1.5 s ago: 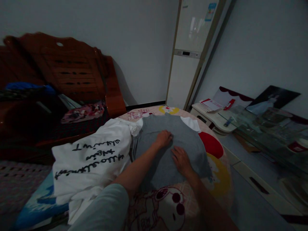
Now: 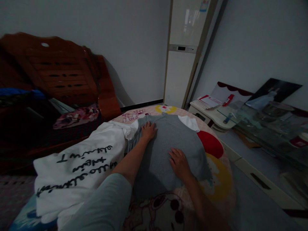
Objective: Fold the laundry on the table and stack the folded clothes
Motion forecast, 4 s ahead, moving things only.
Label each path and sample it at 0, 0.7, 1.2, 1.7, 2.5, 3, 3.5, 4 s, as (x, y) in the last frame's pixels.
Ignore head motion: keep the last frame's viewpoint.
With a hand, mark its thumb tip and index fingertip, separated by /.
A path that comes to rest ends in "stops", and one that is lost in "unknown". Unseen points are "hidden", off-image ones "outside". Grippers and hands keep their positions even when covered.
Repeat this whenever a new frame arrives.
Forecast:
gray T-shirt with white sleeves: (166, 149) (166, 147) (167, 147) (168, 149) (170, 149) (171, 150) (173, 148) (176, 148)
left hand: (157, 129)/(155, 125) (175, 172)/(177, 159) (172, 170)/(176, 163) (161, 177)/(164, 164) (136, 161)/(134, 150) (142, 164)/(146, 158) (138, 147)/(137, 140) (148, 136)/(149, 128)
right hand: (171, 159)/(168, 153) (211, 166)/(210, 162) (213, 166)/(212, 165) (209, 163)/(209, 160) (155, 174)/(151, 165) (151, 180)/(146, 174) (148, 183)/(147, 187) (156, 179)/(151, 173)

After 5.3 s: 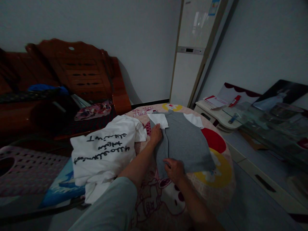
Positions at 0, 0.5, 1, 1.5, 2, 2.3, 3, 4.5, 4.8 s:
gray T-shirt with white sleeves: (182, 141) (182, 141) (180, 142) (176, 141) (174, 140) (174, 140) (172, 142) stops
left hand: (160, 131)/(162, 126) (168, 138)/(166, 130) (173, 144)/(170, 135) (184, 154)/(187, 146) (185, 159)/(192, 154) (188, 158)/(193, 157) (184, 153)/(188, 152) (176, 148)/(180, 147) (176, 148)/(180, 147)
right hand: (166, 165)/(162, 161) (169, 161)/(166, 158) (208, 150)/(209, 149) (195, 149)/(193, 147) (197, 133)/(199, 132) (196, 123)/(197, 122) (180, 138)/(177, 134) (177, 118)/(176, 116) (176, 118)/(177, 117)

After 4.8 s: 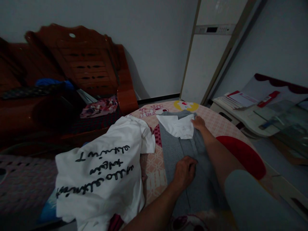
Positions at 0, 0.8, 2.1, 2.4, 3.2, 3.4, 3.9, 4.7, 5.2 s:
left hand: (193, 165)/(199, 164) (191, 162)/(196, 161) (180, 129)/(175, 119) (180, 129)/(180, 124) (179, 137)/(178, 130) (179, 132)/(180, 128) (177, 133)/(176, 127) (158, 126)/(159, 125) (169, 129)/(170, 127)
right hand: (192, 120)/(193, 118) (209, 170)/(208, 169) (192, 158)/(188, 149) (193, 158)/(189, 149) (190, 159)/(188, 149) (190, 158)/(188, 149) (190, 156)/(187, 147) (181, 140)/(179, 134) (181, 140)/(179, 134)

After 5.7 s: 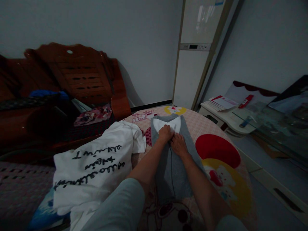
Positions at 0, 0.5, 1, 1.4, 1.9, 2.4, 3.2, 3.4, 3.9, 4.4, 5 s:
left hand: (173, 132)/(169, 128) (169, 127)/(171, 128) (166, 129)/(167, 127) (166, 153)/(169, 148) (175, 199)/(175, 186) (170, 198)/(171, 202) (164, 194)/(175, 187) (163, 190)/(173, 184) (165, 187)/(173, 181) (168, 178)/(169, 182) (162, 192)/(177, 183)
right hand: (171, 140)/(170, 134) (170, 141)/(168, 137) (173, 139)/(170, 136) (175, 138)/(170, 135) (173, 141)/(169, 139) (192, 172)/(187, 168) (181, 195)/(179, 180) (185, 193)/(180, 177) (204, 186)/(195, 175) (191, 187)/(183, 172) (202, 189)/(190, 176)

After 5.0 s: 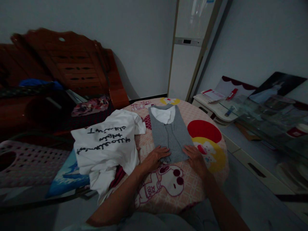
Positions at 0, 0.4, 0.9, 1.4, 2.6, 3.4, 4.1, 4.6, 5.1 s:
gray T-shirt with white sleeves: (169, 133) (169, 137) (169, 131) (167, 128) (167, 128) (166, 138) (168, 141) (168, 140) (169, 146)
left hand: (159, 161)/(171, 154) (162, 166)/(170, 165) (159, 128)/(157, 132) (155, 132)/(153, 127) (158, 144)/(164, 136) (166, 151)/(170, 142) (149, 124)/(149, 122) (152, 120)/(151, 117) (148, 147)/(152, 145)
right hand: (190, 158)/(182, 150) (192, 162)/(181, 158) (182, 127)/(178, 125) (182, 131)/(184, 129) (180, 143)/(174, 137) (178, 143)/(172, 140) (181, 120)/(182, 119) (179, 118)/(182, 118) (189, 140)/(187, 139)

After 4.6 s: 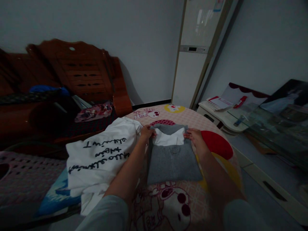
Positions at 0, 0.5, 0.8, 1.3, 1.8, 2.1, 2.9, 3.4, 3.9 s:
gray T-shirt with white sleeves: (172, 153) (174, 163) stops
left hand: (155, 131)/(154, 127) (150, 163)/(154, 161) (153, 162)/(155, 160) (159, 151)/(162, 148) (170, 153)/(174, 146) (169, 154)/(177, 149) (173, 158)/(178, 151) (158, 144)/(161, 138) (151, 147)/(150, 147)
right hand: (185, 129)/(188, 129) (196, 156)/(194, 154) (196, 157)/(194, 153) (192, 149)/(189, 148) (192, 145)/(190, 146) (192, 147)/(189, 146) (177, 152)/(176, 144) (189, 149)/(187, 143) (189, 153)/(192, 156)

